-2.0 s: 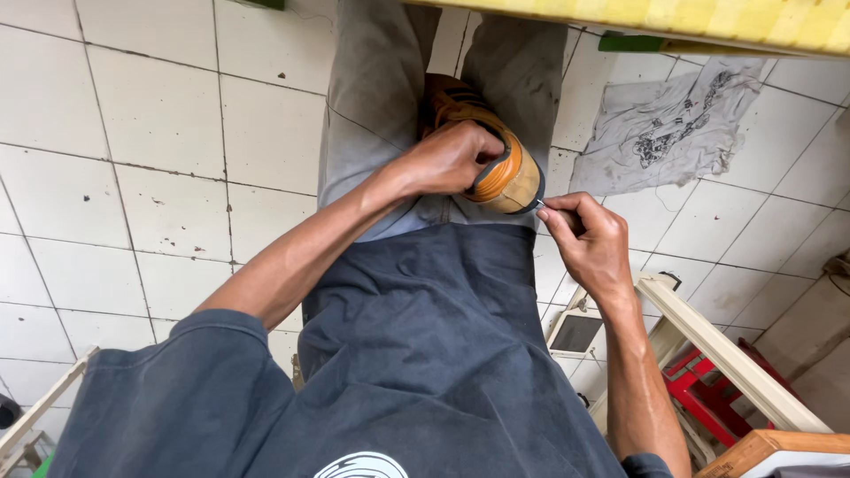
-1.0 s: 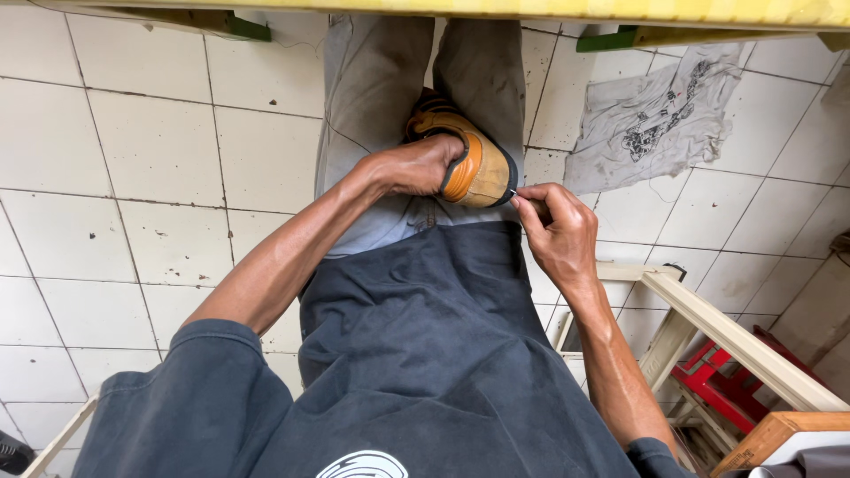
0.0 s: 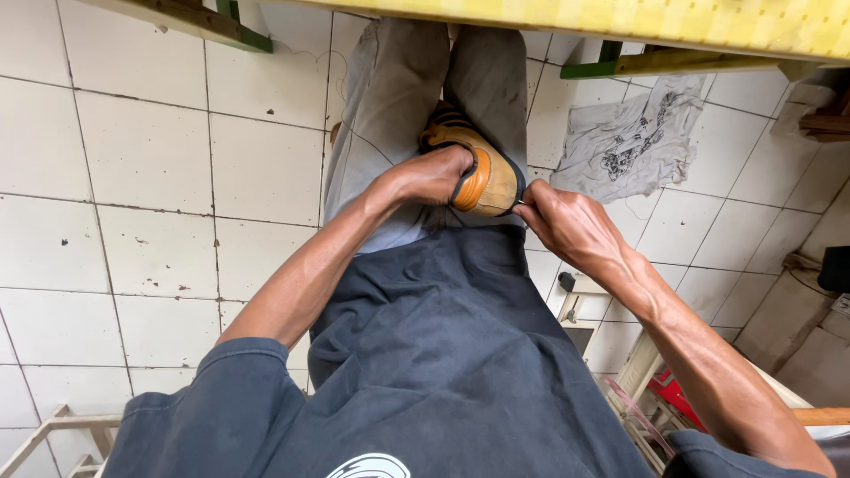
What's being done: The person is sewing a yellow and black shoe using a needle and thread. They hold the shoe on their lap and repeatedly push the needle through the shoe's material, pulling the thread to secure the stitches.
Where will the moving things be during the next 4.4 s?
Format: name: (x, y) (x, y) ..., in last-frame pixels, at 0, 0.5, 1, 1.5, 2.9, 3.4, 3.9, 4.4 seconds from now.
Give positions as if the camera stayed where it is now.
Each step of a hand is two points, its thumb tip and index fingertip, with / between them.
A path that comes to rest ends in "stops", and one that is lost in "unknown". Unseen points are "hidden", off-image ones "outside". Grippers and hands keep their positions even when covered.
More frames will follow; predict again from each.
yellow shoe with black stripes: (475, 165) (472, 164) (473, 158) (473, 158) (457, 157) stops
sewing awl needle with dark handle: (533, 208) (557, 221) (550, 216) (545, 214) (548, 203) (561, 222) (546, 223) (543, 219)
thin dark thread: (372, 146) (528, 200) (534, 190) (531, 189) (517, 185) (520, 190) (516, 198) (592, 220)
left hand: (478, 200)/(462, 200) (471, 186)/(465, 181) (395, 120)/(397, 142) (432, 133)/(433, 148) (442, 180)/(402, 179) (445, 180)/(404, 176) (441, 175)/(403, 178) (389, 165)/(376, 186)
right hand: (523, 208)/(532, 206) (542, 218)/(540, 202) (550, 212)/(538, 209) (541, 205)/(531, 205) (547, 200)/(533, 210) (554, 214)/(549, 216) (532, 215)/(527, 219) (825, 267)/(834, 269)

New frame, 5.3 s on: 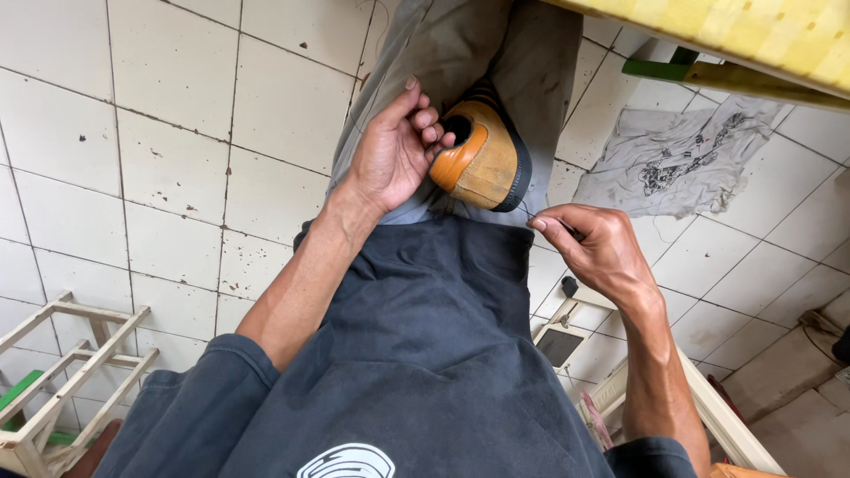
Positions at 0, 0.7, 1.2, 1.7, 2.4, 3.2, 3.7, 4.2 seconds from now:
yellow shoe with black stripes: (483, 151) (468, 147) (428, 138) (476, 150) (472, 178) (410, 277) (474, 246) (479, 180)
sewing awl needle with dark handle: (558, 224) (537, 186) (486, 181) (550, 195) (545, 278) (508, 332) (587, 319) (620, 308)
thin dark thread: (438, 133) (415, 106) (409, 115) (412, 95) (384, 115) stops
left hand: (418, 81)/(424, 102) (374, 23)/(370, 64) (388, 4)/(375, 38) (303, 110)/(284, 117) (485, 275)/(480, 244) (410, 361)/(415, 329) (459, 340)/(464, 298) (490, 293)/(501, 250)
right hand: (538, 223)/(534, 222) (509, 173)/(525, 179) (458, 165)/(473, 171) (522, 181)/(530, 185) (515, 257)/(525, 257) (484, 320)/(489, 319) (563, 298)/(568, 296) (604, 298)/(612, 260)

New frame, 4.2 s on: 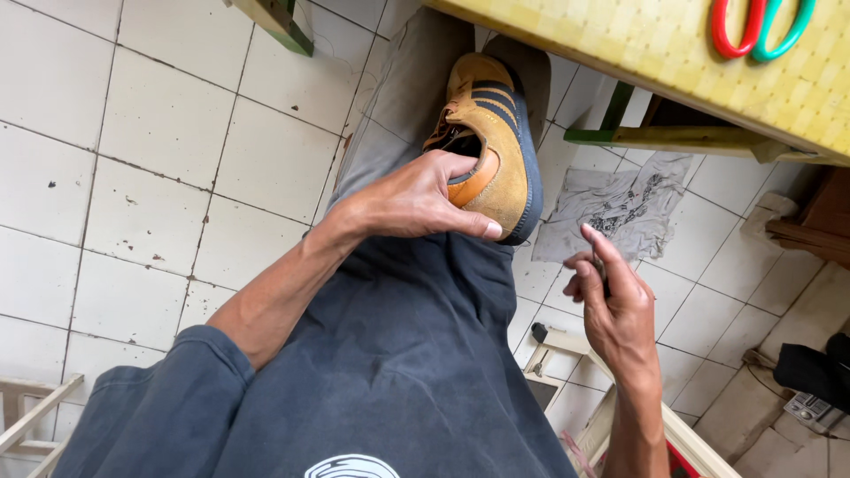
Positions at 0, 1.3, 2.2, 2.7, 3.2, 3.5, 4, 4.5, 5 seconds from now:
yellow shoe with black stripes: (487, 143) (475, 144) (478, 137) (477, 133) (486, 137) (473, 142) (476, 154) (463, 176) (461, 173)
sewing awl needle with dark handle: (598, 270) (565, 257) (549, 243) (551, 236) (553, 234) (539, 242) (545, 252) (527, 267) (526, 264)
left hand: (498, 240)/(503, 209) (495, 230)/(492, 210) (506, 227)/(473, 206) (505, 226)/(470, 203) (510, 224)/(477, 202) (498, 235)/(467, 209) (503, 247)/(475, 231) (489, 258)/(461, 246) (474, 261)/(440, 235)
right hand: (584, 263)/(586, 230) (541, 254)/(530, 233) (548, 234)/(542, 239) (543, 238)/(538, 230) (538, 230)/(536, 225) (522, 236)/(524, 235) (527, 244)/(532, 242) (519, 262)/(517, 260) (508, 260)/(510, 253)

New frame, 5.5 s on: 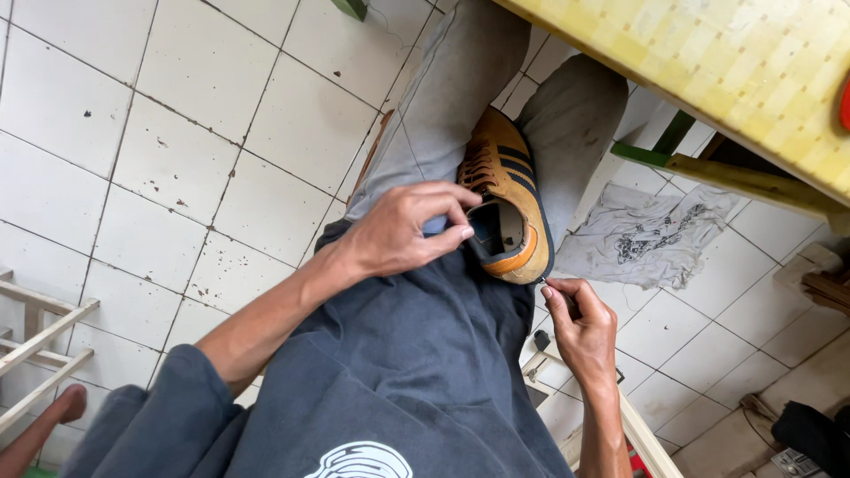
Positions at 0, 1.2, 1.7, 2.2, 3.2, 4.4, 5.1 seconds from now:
sewing awl needle with dark handle: (564, 299) (565, 299) (559, 296) (551, 299) (544, 307) (594, 335) (554, 313)
thin dark thread: (414, 157) (418, 162) (424, 169) (424, 167) (398, 192) (556, 305) (542, 288)
left hand: (471, 228)/(462, 226) (519, 265)/(524, 265) (517, 271)/(507, 266) (502, 265)/(497, 267) (496, 232)/(493, 244) (513, 233)/(479, 227) (514, 235)/(484, 228)
right hand: (550, 291)/(549, 283) (550, 290)/(552, 281) (544, 292)/(554, 291) (539, 293)/(550, 292) (528, 292)/(547, 266) (575, 326)/(585, 317) (541, 312)/(546, 298)

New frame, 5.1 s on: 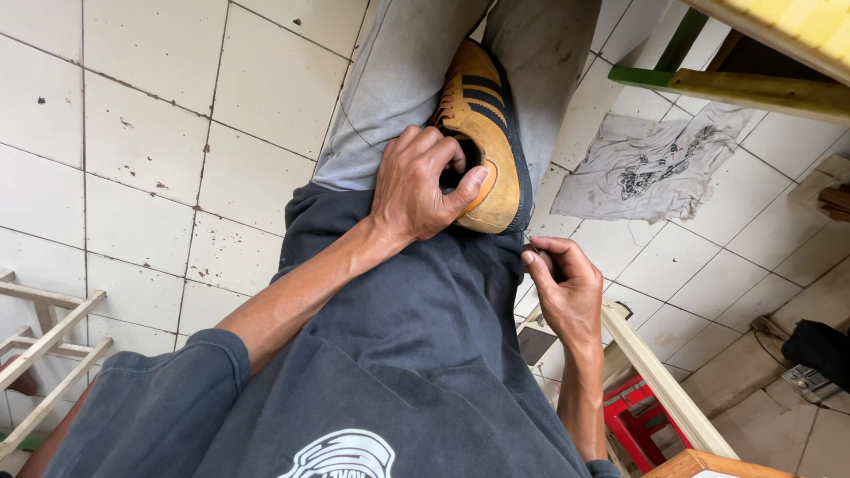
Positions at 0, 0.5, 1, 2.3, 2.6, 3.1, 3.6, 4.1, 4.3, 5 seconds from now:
yellow shoe with black stripes: (485, 135) (483, 136) (467, 139) (453, 148) (456, 146) (442, 139) (443, 143) (458, 148) (459, 148) (468, 138)
sewing awl needle with dark handle: (543, 258) (553, 268) hidden (541, 250) (532, 234) (488, 223) (470, 231) (556, 252) (583, 259) (537, 257)
thin dark thread: (529, 232) (536, 237) hidden (424, 152) (433, 166) (400, 131) (392, 118) (378, 126) stops
left hand: (486, 176)/(455, 173) (484, 176)/(457, 170) (473, 177)/(444, 174) (359, 114)/(375, 133) (387, 74)/(395, 104) (362, 9)/(351, 52) (354, 16)/(343, 32) (256, 126)/(243, 110) (422, 226)/(412, 172) (471, 248)/(465, 214)

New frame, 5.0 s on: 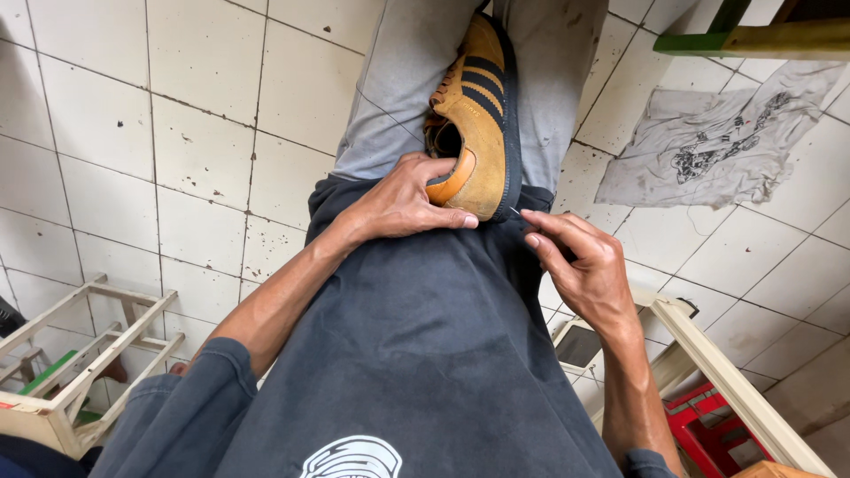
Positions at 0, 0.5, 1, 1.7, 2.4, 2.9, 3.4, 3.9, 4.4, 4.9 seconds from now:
yellow shoe with black stripes: (477, 119) (475, 120) (478, 120) (474, 117) (469, 115) (463, 109) (465, 106) (465, 106) (484, 115) (480, 114)
sewing awl needle with dark handle: (547, 235) (547, 234) (554, 235) (525, 225) (505, 225) (527, 219) (544, 222) (546, 221) (547, 220) (540, 220)
thin dark thread: (388, 114) (388, 114) (388, 114) (388, 114) (388, 114) (388, 114) (416, 109) (360, 105) (374, 118) (371, 119)
left hand: (478, 229)/(472, 195) (478, 229)/(468, 198) (482, 230)/(460, 196) (475, 216)/(449, 192) (462, 210)/(439, 187) (468, 216)/(442, 195) (416, 162)/(401, 146) (464, 156)/(468, 162) (495, 189)/(495, 194) (490, 202)/(490, 198)
right hand: (528, 236)/(523, 215) (527, 234)/(516, 213) (534, 237)/(525, 216) (524, 224)/(516, 219) (503, 216)/(495, 210) (514, 215)/(511, 207) (527, 216)/(527, 214) (528, 216)/(529, 207) (525, 227)/(542, 215) (518, 223)/(530, 216)

